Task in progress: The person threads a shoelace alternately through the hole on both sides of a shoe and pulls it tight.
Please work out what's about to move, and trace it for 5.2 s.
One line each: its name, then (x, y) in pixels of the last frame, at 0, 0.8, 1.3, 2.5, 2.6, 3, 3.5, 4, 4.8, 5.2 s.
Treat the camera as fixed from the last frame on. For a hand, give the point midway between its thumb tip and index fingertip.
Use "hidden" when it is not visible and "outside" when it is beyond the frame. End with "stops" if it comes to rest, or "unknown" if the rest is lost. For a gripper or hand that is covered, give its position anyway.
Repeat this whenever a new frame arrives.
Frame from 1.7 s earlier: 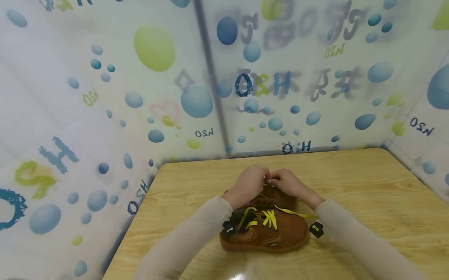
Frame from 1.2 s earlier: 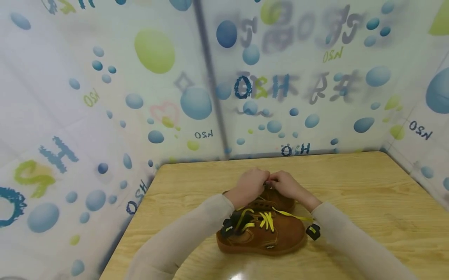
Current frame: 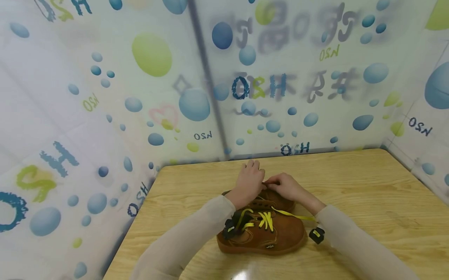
yellow shoelace: (274, 208) (262, 197) (263, 187) (260, 186) (260, 186) (265, 190) stops
left hand: (260, 185) (264, 186) (255, 159) unknown
right hand: (262, 185) (264, 184) (265, 190) (265, 203) (264, 203) (264, 206) (263, 205) (263, 204) stops

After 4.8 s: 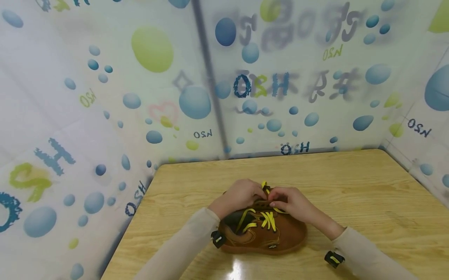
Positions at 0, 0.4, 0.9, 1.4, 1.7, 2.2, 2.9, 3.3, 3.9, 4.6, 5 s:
yellow shoelace: (267, 188) (267, 188) (276, 207) (262, 194) (259, 193) (258, 191) (259, 198) (260, 199) (260, 198) (263, 198) (269, 202)
left hand: (261, 199) (264, 199) (271, 204) (247, 167) (241, 164) (237, 158) (246, 173) (253, 183) (252, 185) (247, 184) (236, 197)
right hand: (265, 204) (267, 202) (269, 201) (268, 201) (268, 201) (267, 200) (259, 191) (260, 193) (260, 190) (270, 191) unknown

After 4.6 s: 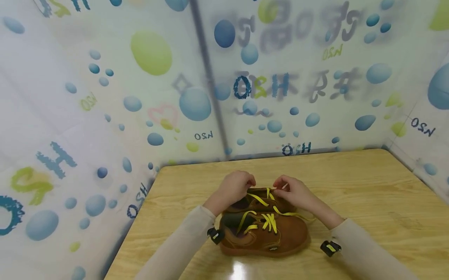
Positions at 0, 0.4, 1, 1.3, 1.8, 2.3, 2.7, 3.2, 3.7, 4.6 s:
yellow shoelace: (264, 200) (270, 204) (279, 209) (276, 207) (274, 200) stops
left hand: (247, 185) (237, 199) (254, 193) (255, 194) (256, 194) (256, 194) (255, 190) (255, 190) (254, 191) (260, 191)

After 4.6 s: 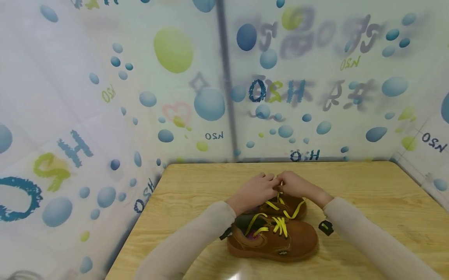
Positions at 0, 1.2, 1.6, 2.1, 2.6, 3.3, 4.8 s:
yellow shoelace: (282, 201) (279, 199) (278, 199) (277, 198) (275, 195) (278, 197) (268, 198)
left hand: (270, 194) (255, 194) (255, 187) (259, 199) (261, 196) (257, 194) (264, 184)
right hand: (271, 190) (278, 190) (276, 193) (276, 194) (274, 194) (275, 192) (270, 202)

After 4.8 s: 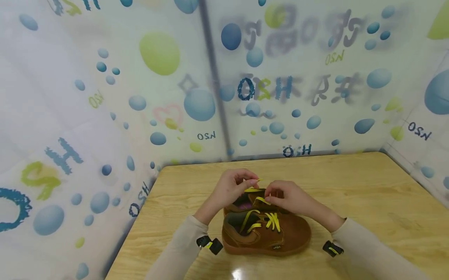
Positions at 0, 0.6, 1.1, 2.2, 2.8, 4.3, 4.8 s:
yellow shoelace: (260, 194) (268, 194) (270, 191) hidden hidden (261, 192) (264, 193)
left hand: (255, 181) (256, 195) (261, 201) (265, 201) (264, 201) (252, 196) (257, 195)

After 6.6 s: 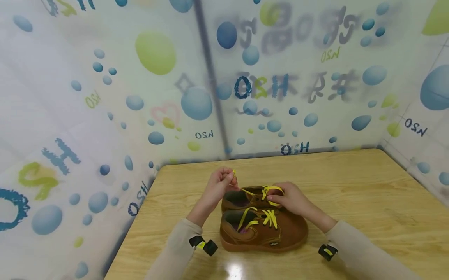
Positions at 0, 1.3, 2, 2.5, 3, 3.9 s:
left hand: (229, 174) (249, 195) (250, 194) (250, 191) stops
right hand: (264, 198) (259, 175) (258, 184) stops

